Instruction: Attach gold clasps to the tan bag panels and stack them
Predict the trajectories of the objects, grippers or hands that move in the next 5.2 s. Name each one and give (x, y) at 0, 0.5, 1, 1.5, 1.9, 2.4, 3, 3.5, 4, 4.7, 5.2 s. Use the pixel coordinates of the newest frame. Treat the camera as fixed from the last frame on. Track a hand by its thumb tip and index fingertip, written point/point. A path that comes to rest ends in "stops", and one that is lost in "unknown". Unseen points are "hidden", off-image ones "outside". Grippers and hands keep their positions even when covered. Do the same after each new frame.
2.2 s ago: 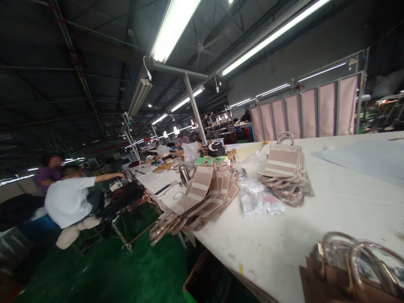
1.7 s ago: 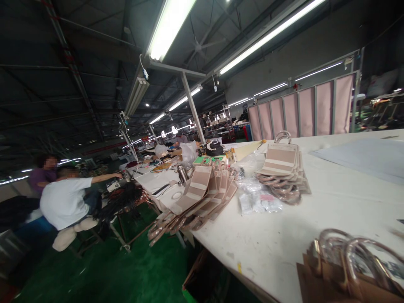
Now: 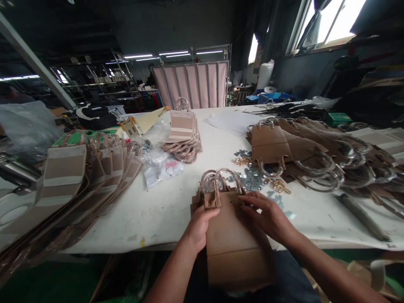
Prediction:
tan bag panel with handles: (235, 240) (235, 241) (236, 241) (236, 242) (237, 241) (237, 242) (238, 244) (234, 235) (237, 240) (226, 255) (228, 255)
gold twist-lock clasp: (242, 203) (233, 202) (228, 200) (228, 201) (228, 202) (228, 203) (230, 201) (231, 199) (236, 206) hidden hidden
small gold clasp: hidden hidden hidden hidden hidden hidden hidden hidden (285, 185) (219, 211) (216, 207)
left hand: (222, 210)/(223, 202) (219, 211)/(221, 206) (218, 212)/(221, 206) (218, 212)/(220, 207) (217, 212)/(220, 207) (217, 212)/(220, 208) (217, 211)/(221, 202) (217, 203)/(207, 189) (225, 204)/(217, 206) (205, 206)/(205, 201) (205, 211)/(207, 207)
right hand: (246, 206)/(238, 200) (237, 202)/(230, 200) (231, 203)/(224, 202) (232, 203)/(229, 204) (231, 203)/(227, 203) (232, 204)/(228, 205) (229, 203)/(227, 207) (255, 197)/(250, 191) (288, 187)/(287, 189) (220, 216)/(221, 216) (217, 212)/(216, 206)

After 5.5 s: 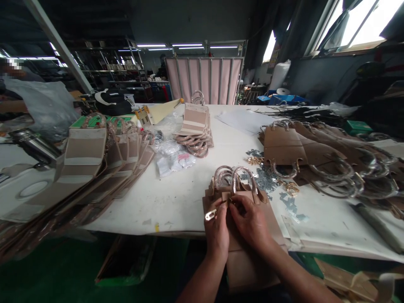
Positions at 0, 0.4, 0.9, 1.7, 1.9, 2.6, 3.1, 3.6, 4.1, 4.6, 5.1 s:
tan bag panel with handles: (241, 247) (242, 249) (241, 246) (253, 229) (254, 226) (254, 228) (258, 235) (261, 244) (251, 230) (246, 231) (257, 237)
gold twist-lock clasp: hidden hidden hidden (247, 196) (248, 197) (247, 198) (250, 199) (261, 198) hidden hidden hidden
small gold clasp: hidden hidden hidden hidden hidden (308, 193) (296, 189) (262, 214) (265, 214) (262, 212) (276, 197)
left hand: (224, 204)/(224, 200) (221, 204)/(225, 200) (222, 204)/(225, 201) (222, 197)/(219, 195) (226, 198)/(222, 197) (224, 198)/(219, 197) (229, 201)/(220, 196) (254, 199)/(261, 188) (262, 192)/(264, 194) (299, 209)/(284, 187) (261, 203)/(261, 193)
right hand: (232, 205)/(230, 202) (231, 206)/(229, 207) (234, 205)/(232, 204) (283, 194)/(276, 191) (288, 183)/(283, 178) (311, 196)/(307, 197) (303, 193)/(289, 188) (267, 214)/(261, 215) (270, 218)/(267, 220) (262, 214)/(258, 207) (280, 199)/(273, 199)

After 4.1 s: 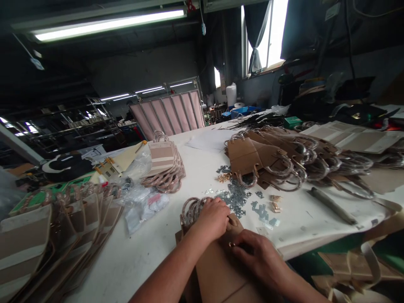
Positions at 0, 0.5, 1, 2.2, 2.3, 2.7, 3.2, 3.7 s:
tan bag panel with handles: (222, 271) (216, 276) (231, 277) (233, 281) (233, 281) (232, 285) (231, 292) (229, 286)
small gold clasp: (232, 244) (229, 243) (239, 220) (236, 221) (235, 221) (234, 223) (233, 221) (234, 219)
left hand: (227, 219)/(230, 220) (253, 229)/(243, 206) (229, 231)/(227, 220) (228, 231)/(225, 221) (228, 231)/(224, 220) (228, 228)/(225, 219) (226, 226)/(225, 225) (226, 226)/(224, 224)
right hand: (237, 248)/(235, 251) (228, 246)/(225, 238) (240, 222)/(240, 221) (240, 224)/(238, 224) (240, 225)/(238, 225) (245, 230)/(237, 223) (242, 234)/(235, 231) (240, 229)/(235, 212)

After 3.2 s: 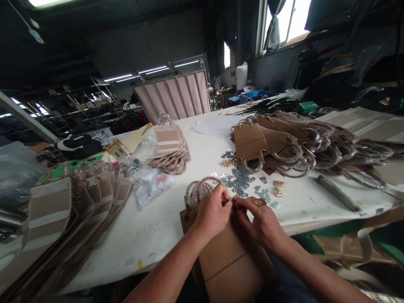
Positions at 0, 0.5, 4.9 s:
tan bag panel with handles: (229, 256) (225, 251) (160, 149)
left hand: (226, 204)/(226, 202) (227, 203)/(225, 201) (177, 181)/(180, 177)
right hand: (241, 211)/(234, 209) (240, 207)/(236, 192) (174, 137)/(175, 141)

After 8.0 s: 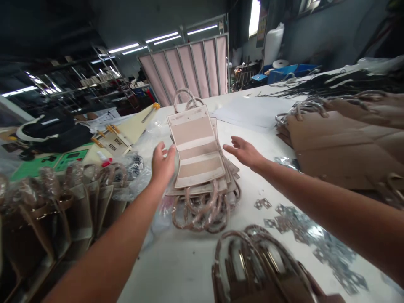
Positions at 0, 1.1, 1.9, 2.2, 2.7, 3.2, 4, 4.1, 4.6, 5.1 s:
tan bag panel with handles: (271, 286) outside outside outside outside outside outside outside hidden hidden
left hand: (174, 151)/(167, 145) outside outside outside outside unknown
right hand: (224, 147)/(231, 140) outside unknown

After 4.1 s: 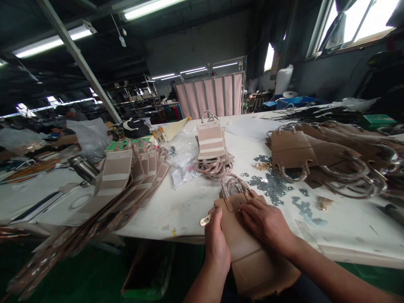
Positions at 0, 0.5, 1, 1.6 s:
left hand: (218, 208)/(222, 206) (222, 210)/(224, 207) (225, 213)/(230, 209) (227, 213)/(231, 210)
right hand: (246, 212)/(240, 212) (237, 214)/(238, 219) (240, 215)/(237, 219) (240, 210)/(239, 215)

